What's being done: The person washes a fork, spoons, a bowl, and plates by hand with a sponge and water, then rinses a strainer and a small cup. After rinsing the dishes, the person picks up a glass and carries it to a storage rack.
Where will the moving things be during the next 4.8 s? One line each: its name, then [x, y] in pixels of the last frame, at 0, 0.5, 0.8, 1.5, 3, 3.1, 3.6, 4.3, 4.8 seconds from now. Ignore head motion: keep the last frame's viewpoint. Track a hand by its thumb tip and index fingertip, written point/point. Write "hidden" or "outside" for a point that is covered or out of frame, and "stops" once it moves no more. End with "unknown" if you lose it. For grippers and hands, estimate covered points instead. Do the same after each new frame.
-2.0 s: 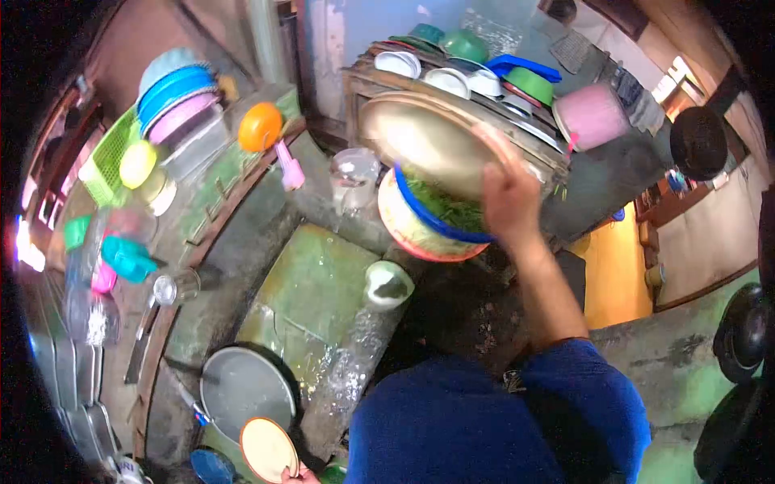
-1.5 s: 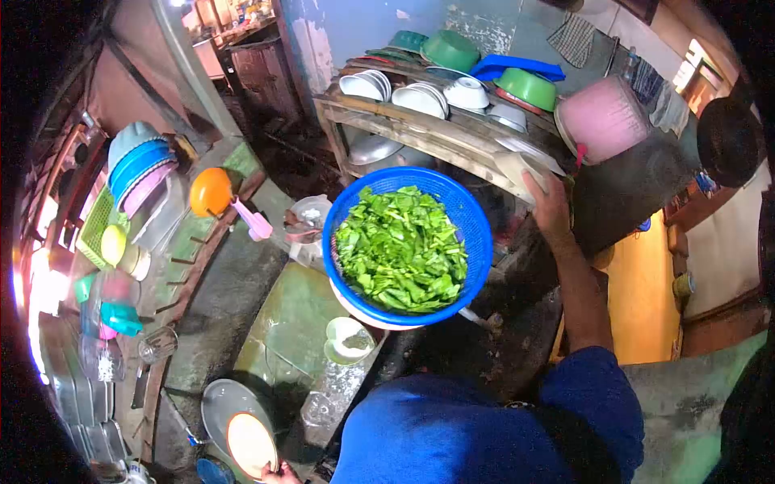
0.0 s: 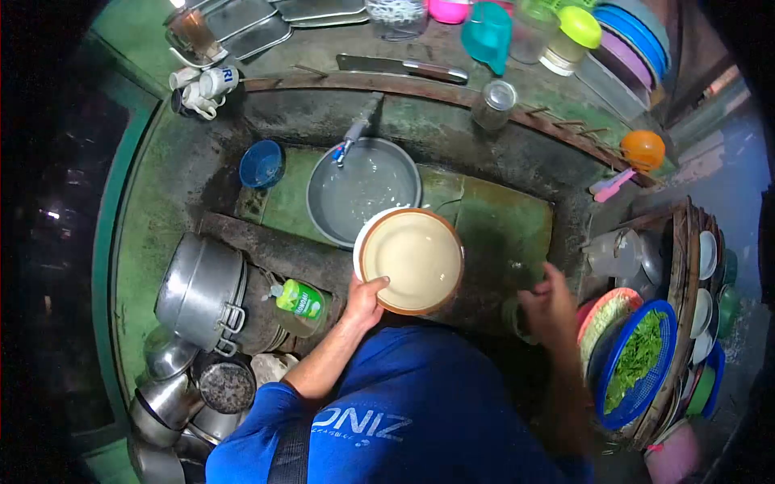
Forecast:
cream plate with brown rim: [412, 261] [376, 210] [379, 188] [361, 178] [685, 331] [699, 387] [665, 415] hidden hidden
plain white plate: [361, 252] [321, 234] [280, 257] [273, 253] [352, 230] [366, 232] [397, 230] [415, 256] [368, 234]
left hand: [389, 278]/[381, 251] [306, 244]/[301, 240] [270, 273]/[260, 269] [261, 270]/[255, 266] [338, 243]/[343, 240] [353, 244]/[358, 236] [383, 253]/[382, 250] [404, 273]/[400, 263] [358, 249]/[348, 231]
right hand: [522, 293]/[545, 264] [399, 207]/[401, 198] [392, 188]/[397, 181] [381, 178]/[374, 161] [674, 381]/[699, 363] [679, 427]/[703, 410] [654, 430]/[668, 420] [667, 421]/[679, 417] [674, 412]/[684, 412]

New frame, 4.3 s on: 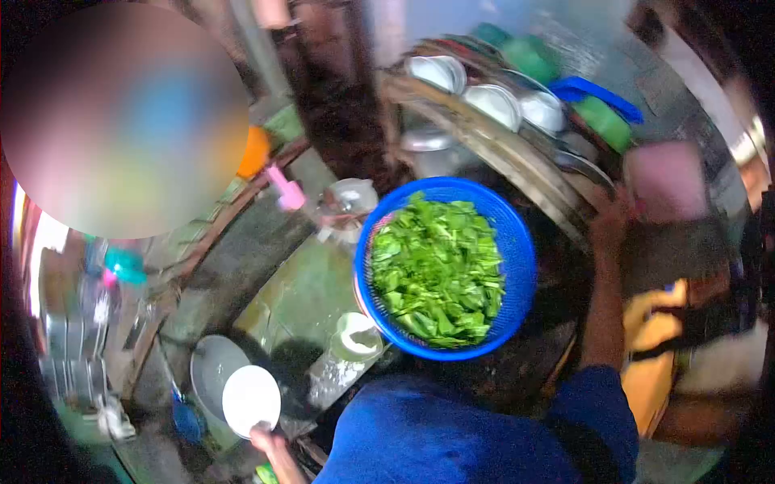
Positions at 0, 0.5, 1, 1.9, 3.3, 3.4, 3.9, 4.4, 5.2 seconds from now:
plain white plate: [251, 401] [240, 408] [252, 371] [205, 404] [216, 395] [223, 394] [205, 363] [584, 264] [591, 189]
left hand: [253, 417]/[253, 411] [241, 423]/[230, 419] [252, 387]/[256, 389] [199, 421]/[201, 416] [203, 409]/[207, 399] [206, 402]/[210, 392] [222, 375]/[218, 371] [235, 398]/[232, 398] [255, 412]/[253, 413]
right hand: [602, 201]/[608, 180] [600, 180]/[610, 165] [478, 411]/[485, 396] [199, 414]/[190, 395] [198, 381]/[205, 373] [210, 383]/[219, 380] [214, 389]/[220, 369] [606, 273]/[609, 257] [609, 197]/[601, 186]

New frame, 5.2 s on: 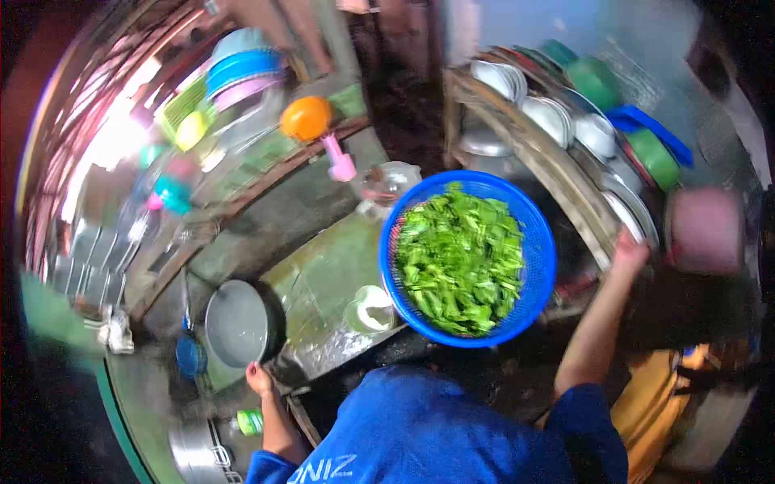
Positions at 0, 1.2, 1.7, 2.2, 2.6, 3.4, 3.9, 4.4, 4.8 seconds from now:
clear drinking glass: [201, 231] [201, 231] [201, 231] [201, 231] [201, 231] [201, 231] [201, 231] [181, 236] [252, 330]
left hand: [255, 358]/[253, 359] [209, 318]/[214, 312] [200, 322]/[206, 309] [195, 321]/[204, 313] [203, 340]/[198, 334] [186, 316]/[178, 314] [191, 254]/[158, 249] [185, 231]/[166, 226] [263, 370]/[215, 340]
right hand: [643, 231]/[638, 219] [207, 317]/[207, 323] [208, 320]/[216, 316] [204, 331]/[212, 327] [254, 341]/[257, 331] outside outside outside unknown

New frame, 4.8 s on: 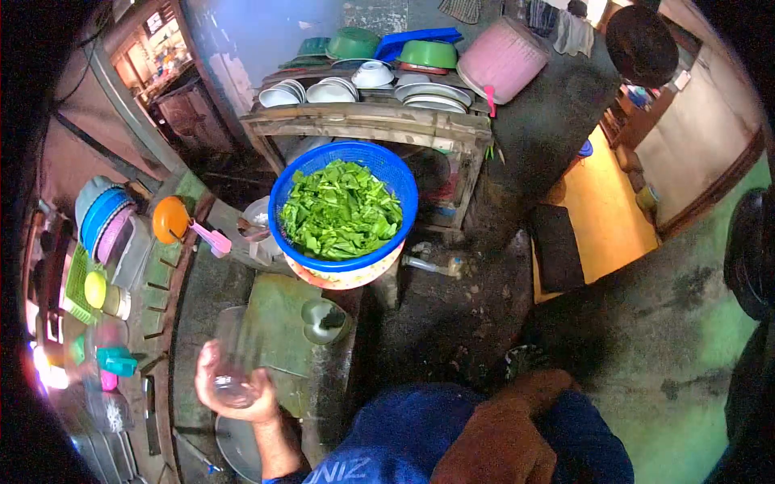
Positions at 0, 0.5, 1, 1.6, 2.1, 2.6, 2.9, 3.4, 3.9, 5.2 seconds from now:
clear drinking glass: [236, 361] [528, 288] [556, 208] [592, 154] [637, 160] [683, 208] [699, 248] [704, 297] [719, 357] hidden
left hand: [262, 366]/[206, 365] [547, 292]/[547, 262] [572, 209]/[571, 185] [607, 159]/[604, 146] [648, 166]/[646, 157] [688, 211]/[692, 207] [703, 248]/[708, 248] [709, 299]/[712, 299] [723, 358]/[726, 357] unknown

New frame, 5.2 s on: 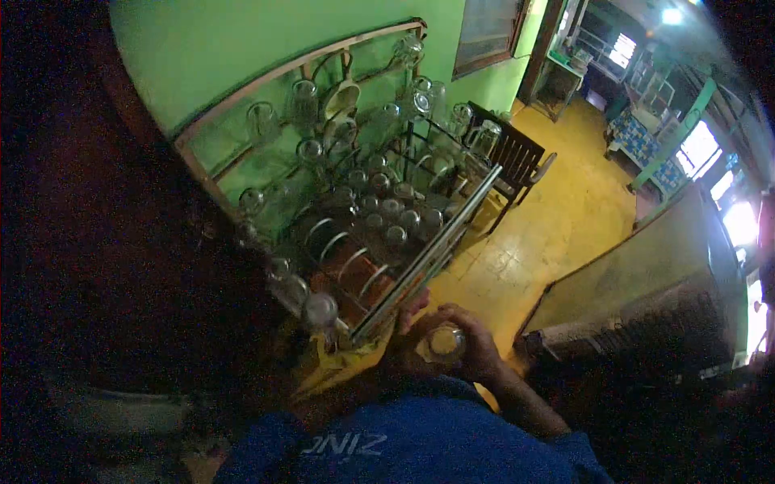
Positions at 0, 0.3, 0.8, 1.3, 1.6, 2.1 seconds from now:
clear drinking glass: [443, 342] [477, 194] [422, 191] hidden hidden hidden
left hand: [453, 352]/[442, 308] [423, 317]/[417, 295] [404, 416]/[398, 419] [429, 442]/[425, 441] [439, 481]/[436, 482] outside
right hand: [434, 351]/[448, 302] [462, 206]/[481, 176] [423, 205]/[421, 178] [409, 216]/[407, 192] [363, 326]/[353, 306] [364, 415]/[357, 408]

